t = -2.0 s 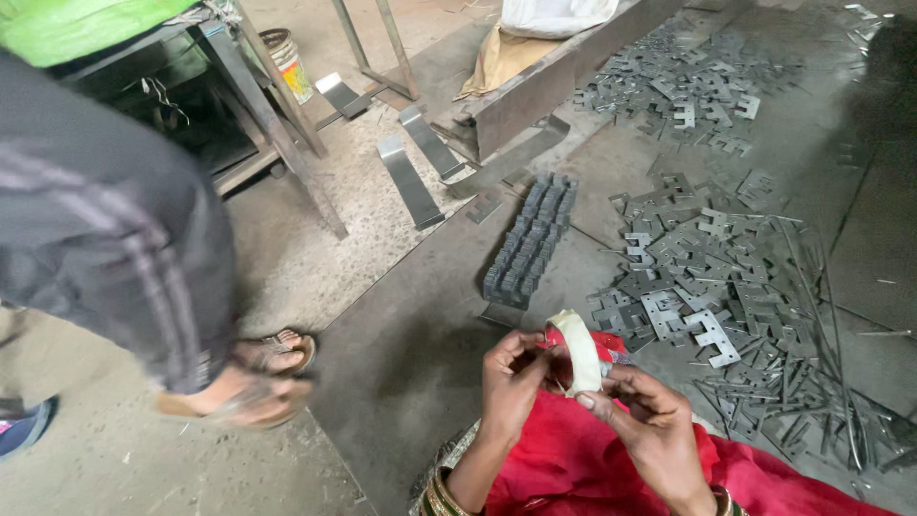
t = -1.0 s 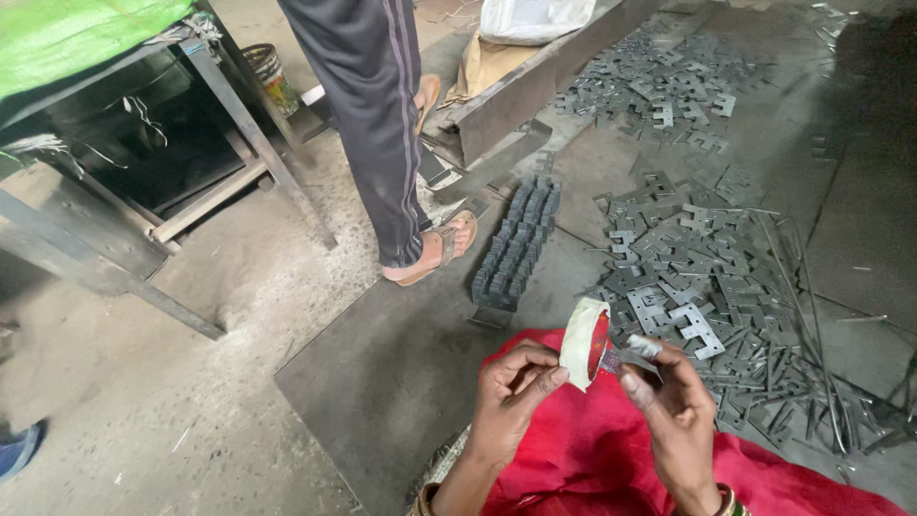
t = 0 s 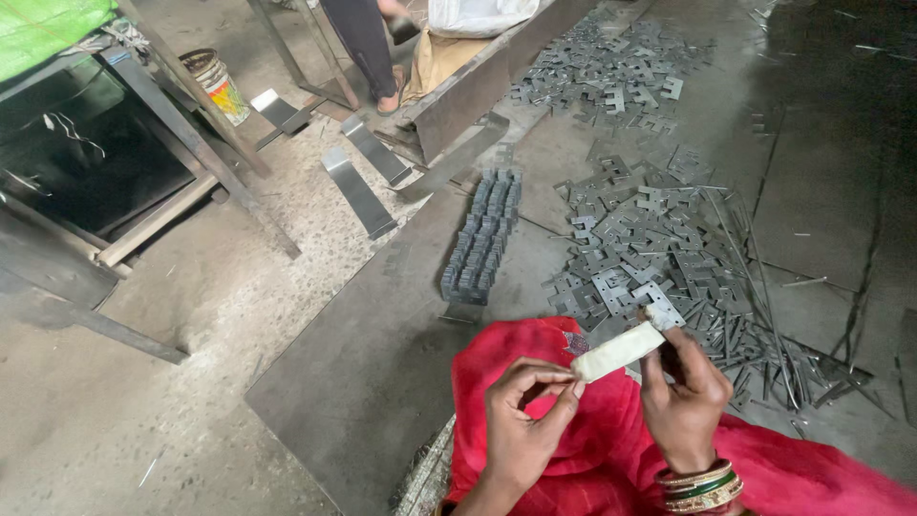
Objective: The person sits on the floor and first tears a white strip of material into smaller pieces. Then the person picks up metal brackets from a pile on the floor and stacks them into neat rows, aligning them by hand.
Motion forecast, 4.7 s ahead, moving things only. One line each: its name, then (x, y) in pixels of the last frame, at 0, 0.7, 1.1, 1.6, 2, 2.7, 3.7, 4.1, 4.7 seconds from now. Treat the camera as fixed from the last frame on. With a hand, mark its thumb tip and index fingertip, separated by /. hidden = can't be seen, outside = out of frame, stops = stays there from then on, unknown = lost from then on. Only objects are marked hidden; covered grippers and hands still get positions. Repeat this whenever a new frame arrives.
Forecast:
roll of white tape: (619, 351) (633, 359) (633, 365) (639, 369) (648, 361) (752, 363) (858, 367) (791, 387) (602, 435)
white tape strip: hidden hidden hidden hidden (605, 403) (619, 412) (585, 413) (502, 411) (470, 377)
left hand: (578, 386)/(572, 378) (569, 397)/(571, 383) (604, 398)/(590, 396) (596, 410)/(590, 404) (584, 425)/(576, 416) (548, 453)/(540, 442) (470, 432)/(470, 426) (422, 397)/(416, 389) (437, 359)/(436, 348)
right hand: (652, 345)/(664, 322) (666, 347)/(677, 326) (666, 355)/(681, 337) (664, 355)/(669, 337) (654, 360)/(658, 338) (734, 351)/(740, 344) (814, 358)/(803, 349) (796, 392)/(805, 370) (624, 430)/(633, 395)

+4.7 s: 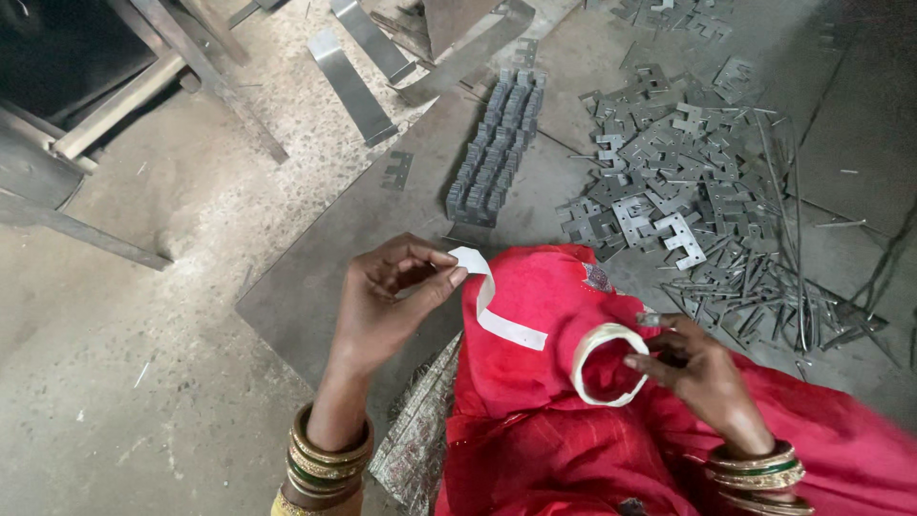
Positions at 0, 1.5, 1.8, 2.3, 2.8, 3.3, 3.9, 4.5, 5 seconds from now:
roll of white tape: (610, 364) (578, 375) (578, 375) (583, 374) (635, 245) (440, 269) (411, 298) (311, 316) hidden
white tape strip: (487, 300) (479, 257) (478, 259) (473, 263) (335, 255) (202, 313) (221, 313) (230, 337) (470, 319)
left hand: (452, 277)/(451, 265) (457, 243)/(437, 186) (459, 247)/(440, 192) (450, 250)/(427, 196) (211, 242)/(144, 213) (143, 307)/(96, 284) (197, 298)/(190, 282) (213, 302)/(201, 288) (471, 260)/(471, 229)
right hand: (636, 361)/(648, 327) (672, 338)/(662, 313) (654, 350)/(670, 305) (606, 361)/(617, 322) (676, 258)/(686, 240) (513, 273)/(496, 240) (506, 298)/(485, 276) (494, 284)/(482, 256) (614, 224)/(638, 172)

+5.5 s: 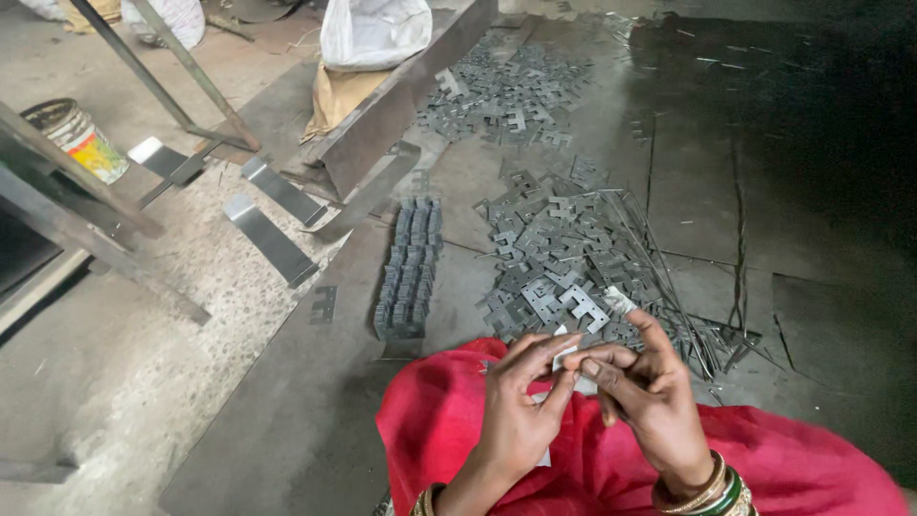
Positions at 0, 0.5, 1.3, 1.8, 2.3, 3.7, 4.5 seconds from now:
white tape strip: (565, 376) (565, 398) (581, 400) (591, 386) (601, 422) (588, 422) (625, 414)
left hand: (574, 368)/(579, 333) (568, 369)/(576, 358) (584, 389)/(593, 375) (580, 384)/(583, 367) (594, 382)/(601, 367) (579, 358)/(572, 315) (610, 445)/(615, 439)
right hand: (598, 365)/(615, 311) (605, 383)/(630, 324) (620, 393)/(656, 327) (608, 394)/(651, 344) (616, 399)/(659, 340) (632, 441)/(668, 370) (677, 425)/(683, 361)

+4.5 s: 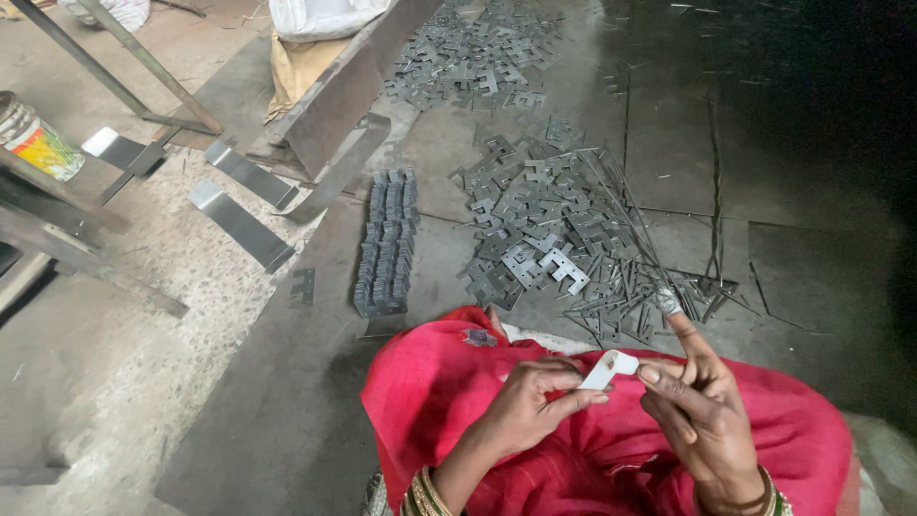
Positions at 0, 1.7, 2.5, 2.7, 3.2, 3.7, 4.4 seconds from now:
white tape strip: (606, 368) (536, 390) (520, 363) (516, 357) (507, 342) (506, 347) (527, 342)
left hand: (592, 400)/(597, 394) (595, 392)/(598, 372) unknown
right hand: (656, 376)/(662, 313) (626, 398)/(654, 333) (511, 340)/(537, 287) unknown

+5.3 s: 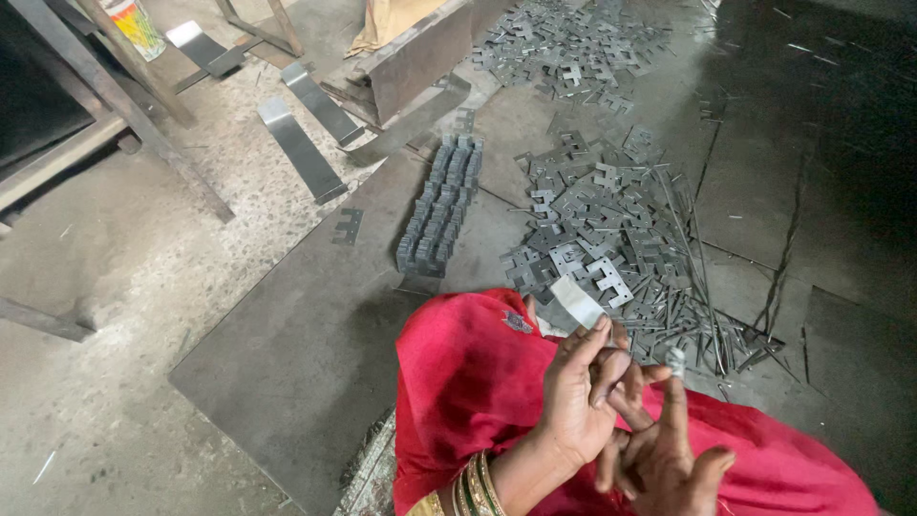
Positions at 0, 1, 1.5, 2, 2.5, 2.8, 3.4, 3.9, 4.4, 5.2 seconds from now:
white tape strip: (580, 304) (587, 342) (666, 343) (652, 389) (636, 439) (649, 434) (640, 429) (645, 426) (649, 424) (701, 388)
left hand: (596, 321)/(617, 346) (636, 353)/(665, 340) (661, 470)/(650, 439) (654, 382)/(667, 360) (649, 394)/(654, 381) (648, 392)/(657, 378) (650, 386)/(662, 381) (664, 394)/(685, 381) (653, 395)/(676, 377) (673, 412)/(678, 402)
right hand: (714, 470)/(668, 368) (666, 368)/(736, 310) (710, 375)/(791, 345) (700, 383)/(751, 341) (683, 391)/(733, 342) (682, 391)/(756, 347) (670, 400)/(745, 352) (682, 393)/(768, 359) (684, 400)/(747, 355) (670, 416)/(750, 349)

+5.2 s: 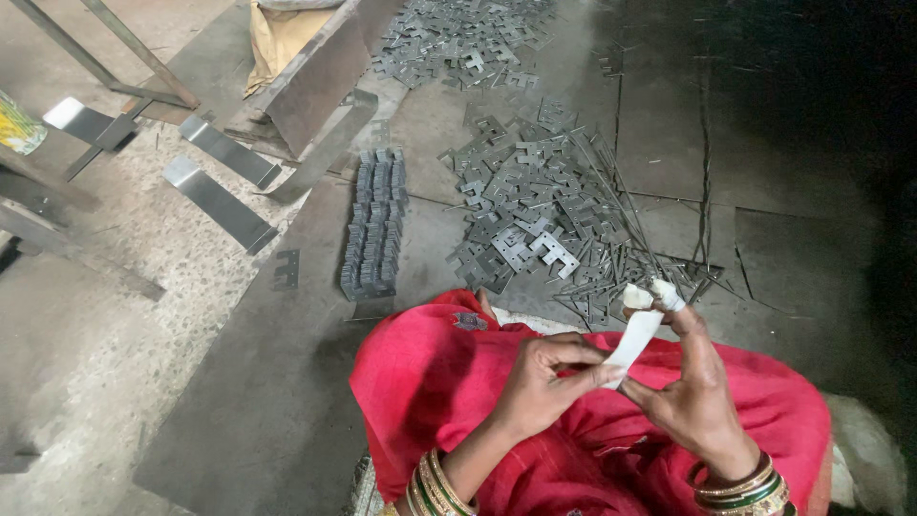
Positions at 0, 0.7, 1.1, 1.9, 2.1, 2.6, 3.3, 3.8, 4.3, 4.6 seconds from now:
white tape strip: (632, 345) (618, 387) (615, 362) (623, 383) (619, 384) (613, 388) (627, 411) (612, 396) (611, 396) (609, 375)
left hand: (612, 375)/(615, 364) (600, 385)/(606, 345) (600, 384)/(602, 383) (611, 416)/(597, 359) (609, 417)/(614, 371) (615, 395)/(605, 376) (604, 451)/(619, 397) (614, 405)/(609, 377) (584, 379)/(607, 374) (598, 387)/(626, 370)
right hand: (612, 378)/(664, 298) (624, 370)/(653, 290) (631, 343)/(638, 297) (627, 361)/(700, 299) (623, 367)/(681, 305) (618, 388)/(698, 308) (627, 404)/(617, 310) (605, 392)/(687, 320) (600, 386)/(595, 323) (609, 376)/(603, 324)

